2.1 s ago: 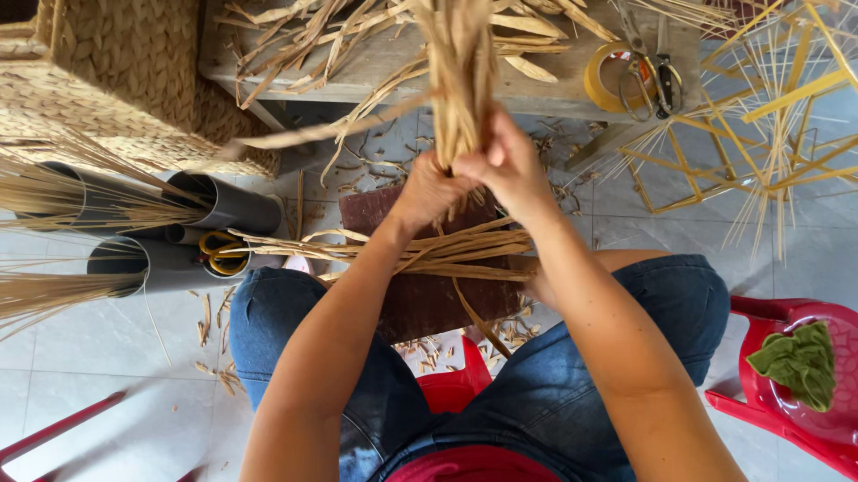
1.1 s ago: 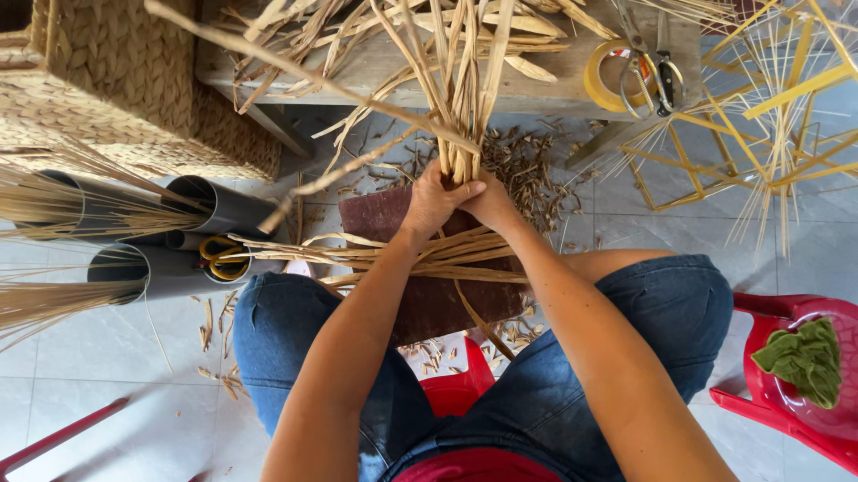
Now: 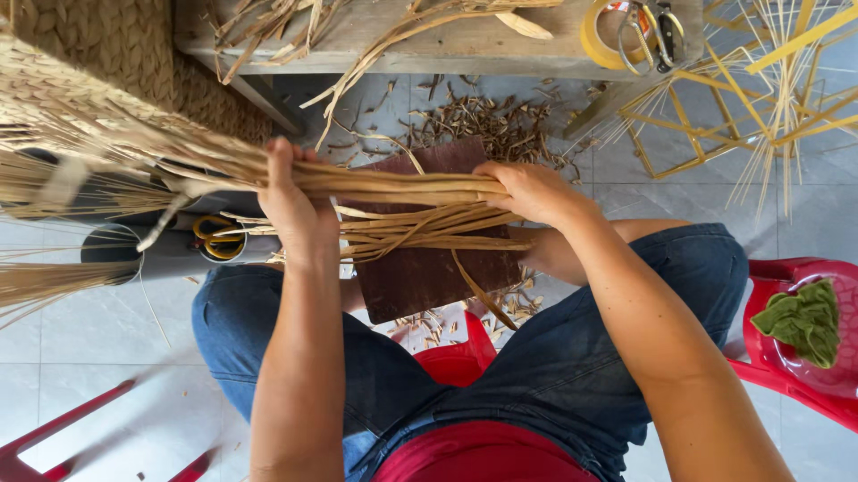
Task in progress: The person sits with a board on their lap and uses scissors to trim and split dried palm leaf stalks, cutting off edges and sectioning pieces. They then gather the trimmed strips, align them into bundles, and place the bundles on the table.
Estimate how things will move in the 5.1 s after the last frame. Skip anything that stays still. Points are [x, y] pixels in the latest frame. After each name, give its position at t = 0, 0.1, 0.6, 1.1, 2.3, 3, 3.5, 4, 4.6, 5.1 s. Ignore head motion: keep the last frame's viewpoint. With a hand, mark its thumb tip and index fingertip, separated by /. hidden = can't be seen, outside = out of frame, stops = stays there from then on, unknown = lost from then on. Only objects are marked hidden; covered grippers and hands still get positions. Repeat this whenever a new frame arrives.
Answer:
bunch of dried palm strips: [322, 178] [341, 200] [364, 214] hidden hidden hidden hidden hidden hidden hidden
thick bundle of trimmed palm strips: [395, 232] [395, 232] [389, 238] [395, 229] [406, 228] [401, 230] [403, 233] [406, 237] stops
left hand: [277, 139]/[277, 140] [285, 167]/[286, 168] [441, 249]/[403, 180] [444, 243]/[444, 205] [479, 275]/[486, 215] [490, 295]/[493, 227] [494, 295]/[498, 231] [492, 292]/[496, 229] [494, 284]/[497, 223] [492, 279]/[492, 222]
right hand: [485, 205]/[476, 173] [491, 212]/[479, 174] [491, 225]/[478, 184] [491, 246]/[474, 188] [513, 57]/[522, 8] outside outside unknown

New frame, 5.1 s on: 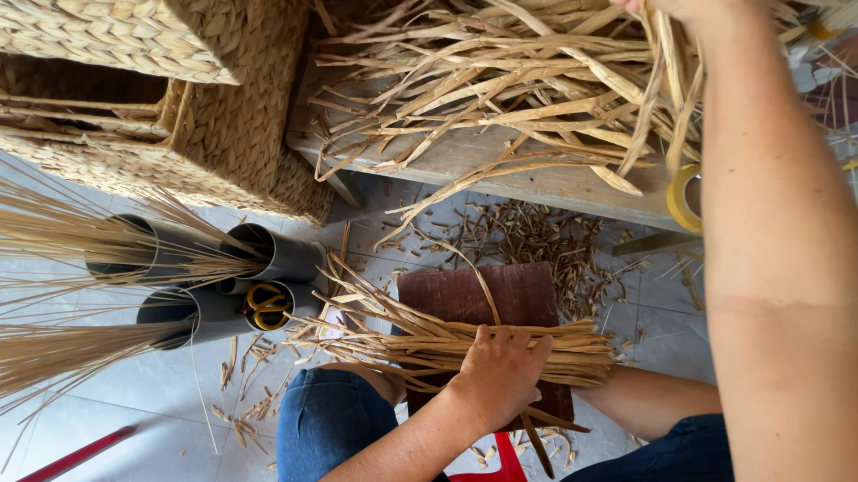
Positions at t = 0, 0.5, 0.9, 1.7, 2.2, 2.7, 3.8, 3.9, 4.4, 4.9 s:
bunch of dried palm strips: [664, 27] [626, 33] [588, 40] [478, 91] [468, 115] [461, 128] [535, 160] [530, 167] [516, 167] [516, 172]
left hand: [535, 400]/[542, 340] [534, 366]/[535, 304] [534, 288]/[516, 232] [503, 276]/[448, 140] [494, 251]/[486, 190] [494, 252]/[489, 208] [577, 265]/[549, 197] [561, 267]/[537, 217] [549, 251]/[542, 233] [545, 255]/[536, 245]

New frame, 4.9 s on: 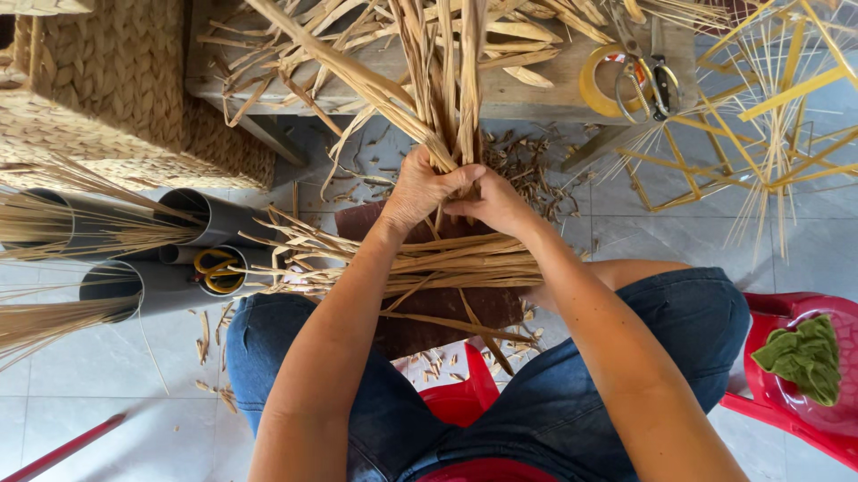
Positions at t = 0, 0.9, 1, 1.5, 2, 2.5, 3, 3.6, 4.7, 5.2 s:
bunch of dried palm strips: [442, 94] [300, 85] [288, 84] [304, 105] [320, 110] [295, 113] [323, 123] [304, 119] [274, 116] [289, 117]
left hand: [482, 172]/[473, 164] [356, 90]/[353, 76] [334, 90]/[330, 83] [354, 110]/[347, 93] [368, 124]/[364, 103] [325, 117]/[325, 89] [356, 122]/[352, 100] [348, 110]/[344, 103] [298, 109]/[281, 76] [329, 115]/[304, 78]
right hand: [445, 206]/[452, 171] [510, 185]/[514, 169] [479, 227]/[478, 217] [452, 233]/[462, 228] [489, 209]/[500, 199] [524, 234]/[531, 232] [552, 232]/[538, 177] [452, 247]/[473, 222] [534, 249]/[536, 233] [519, 244]/[518, 226]

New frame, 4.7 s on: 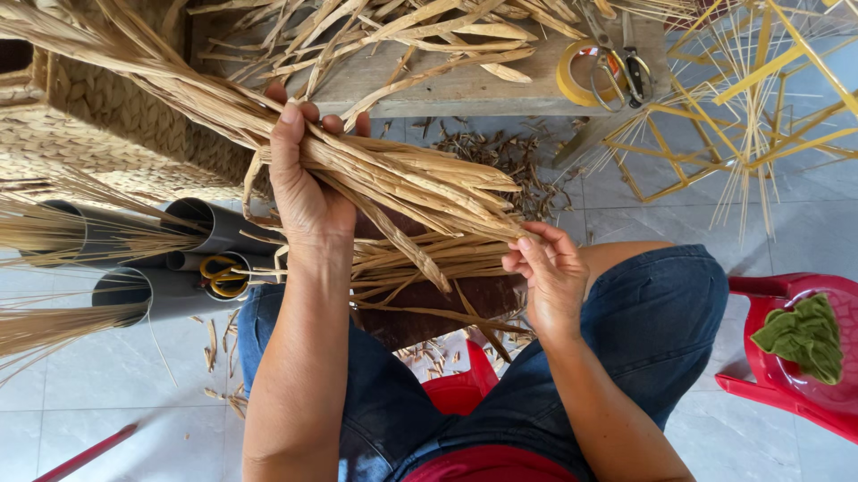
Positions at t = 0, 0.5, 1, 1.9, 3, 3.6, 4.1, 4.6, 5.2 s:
bunch of dried palm strips: [268, 123] [282, 124] [281, 127] [300, 126] [324, 127] [312, 127] [318, 130] [317, 130] [334, 142]
left hand: [289, 114]/[273, 86] [318, 118]/[295, 87] [316, 121]/[301, 103] [344, 116]/[338, 115] [376, 129]/[361, 107] [358, 117]/[360, 113] [365, 123]/[355, 116] [359, 119]/[355, 113] [395, 179]/[390, 158]
right hand: [525, 241]/[526, 226] [510, 237]/[508, 220] [514, 234]/[516, 228] [460, 285]/[446, 272] [476, 247]/[484, 244] [484, 284]/[476, 259] [469, 274]/[470, 242] [481, 259]/[483, 253] [474, 300]/[538, 197]

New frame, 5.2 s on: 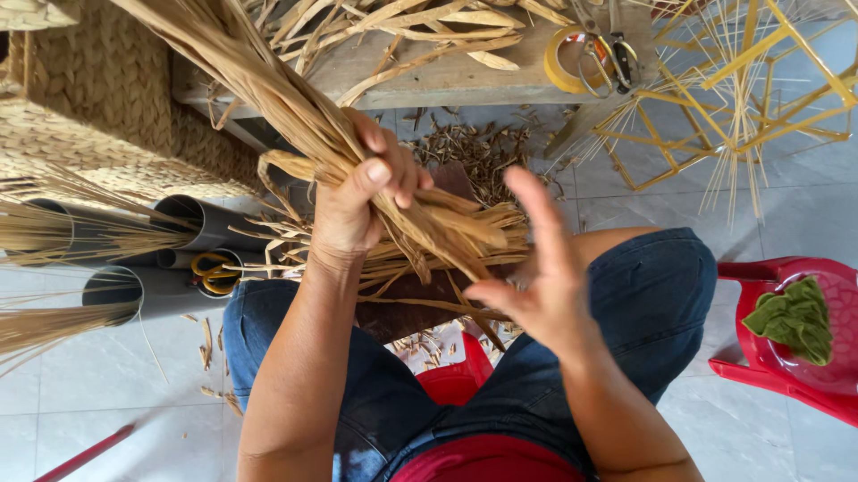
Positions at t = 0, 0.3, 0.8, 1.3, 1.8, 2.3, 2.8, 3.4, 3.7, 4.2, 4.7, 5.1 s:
bunch of dried palm strips: [319, 131] [314, 135] [278, 148] [277, 145] [295, 136] [284, 174] [298, 255] [351, 255] hidden hidden hidden hidden
left hand: [382, 167]/[376, 147] [375, 180]/[376, 161] [309, 184]/[323, 167] [307, 184]/[318, 151] [352, 157]/[348, 125] [346, 186]/[330, 152] [186, 249]/[173, 246] [441, 307]/[441, 301] [429, 288]/[430, 280] [437, 310]/[444, 228] [421, 269]/[423, 216] [426, 259]/[427, 223]
right hand: [465, 289]/[526, 183] [390, 287]/[427, 174] [445, 252]/[445, 247] [457, 260]/[459, 256] [473, 272]/[467, 205] [412, 250]/[417, 213] [480, 261]/[458, 220] [482, 245]/[459, 213] [479, 259]/[455, 215] [471, 290]/[459, 226] [471, 272]/[451, 210] [443, 287]/[454, 270]

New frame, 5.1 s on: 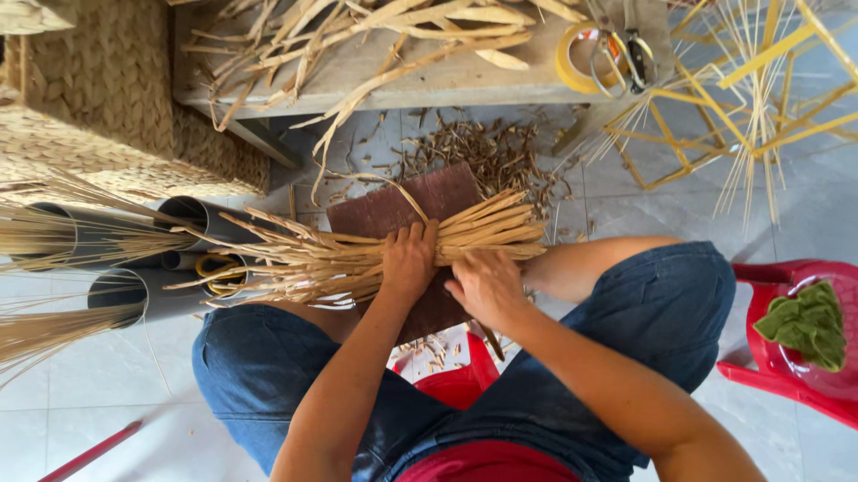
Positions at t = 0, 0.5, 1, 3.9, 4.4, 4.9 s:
thick bundle of trimmed palm strips: [389, 254] [388, 251] [382, 253] [407, 274] stops
left hand: [432, 257]/[433, 221] [426, 250]/[427, 211] [435, 278]/[424, 218] [449, 152]/[422, 132] [405, 109]/[416, 123] [389, 86]/[399, 96]
right hand: [449, 286]/[460, 270] [434, 297]/[448, 294] [441, 278]/[426, 210] unknown

